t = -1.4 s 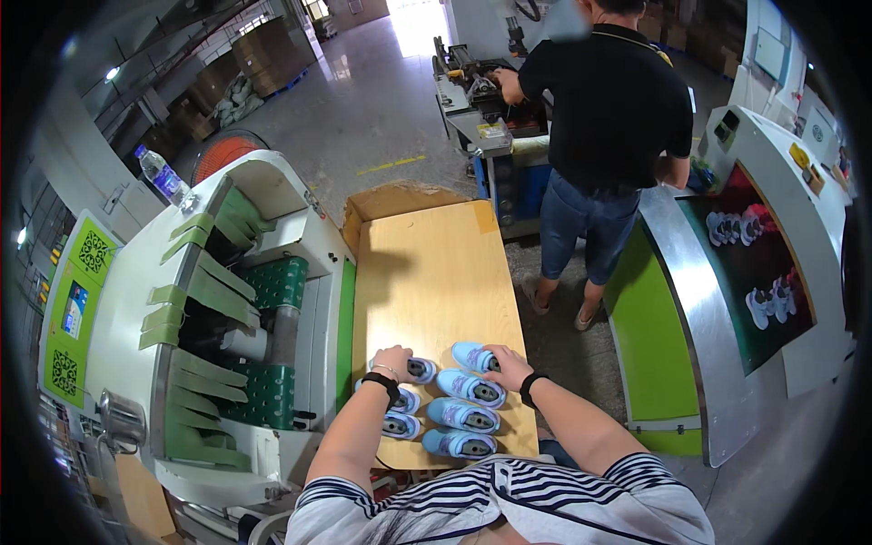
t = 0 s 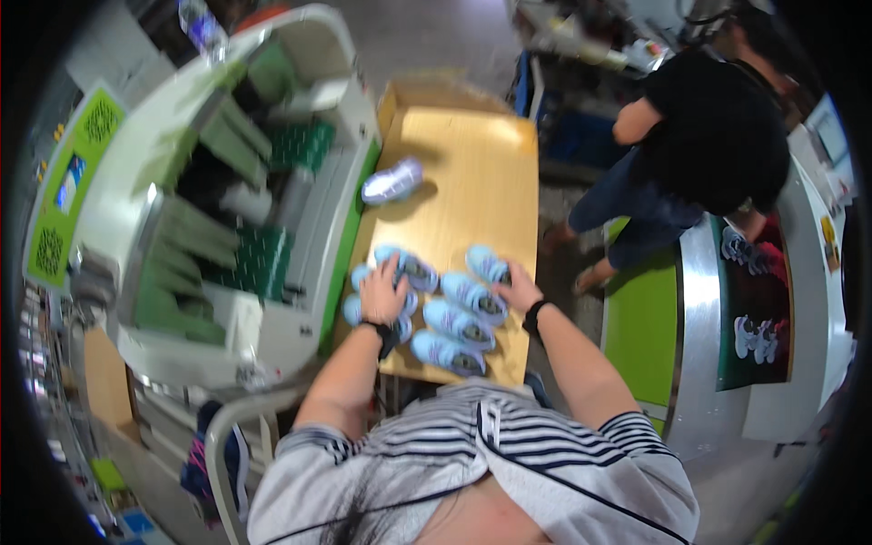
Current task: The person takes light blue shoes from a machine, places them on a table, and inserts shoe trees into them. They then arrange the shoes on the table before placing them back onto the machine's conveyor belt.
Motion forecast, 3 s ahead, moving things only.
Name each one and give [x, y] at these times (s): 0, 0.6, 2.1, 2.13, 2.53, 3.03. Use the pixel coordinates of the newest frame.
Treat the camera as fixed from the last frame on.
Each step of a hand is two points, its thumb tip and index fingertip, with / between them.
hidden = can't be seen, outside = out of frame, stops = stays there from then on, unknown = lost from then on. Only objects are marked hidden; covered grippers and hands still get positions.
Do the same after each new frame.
light blue shoe: [392, 181] [368, 196] [489, 274] stops
light blue shoe: [489, 267] [483, 269] [506, 256] [505, 256] [504, 248] [511, 250]
left hand: [406, 279]/[396, 255] [383, 226]/[355, 202] [484, 280]/[474, 258] [481, 284]/[471, 260] [395, 276]/[377, 259] [396, 277]/[372, 260]
right hand: [494, 288]/[502, 261] [491, 292]/[499, 265] [517, 279]/[526, 242] stops

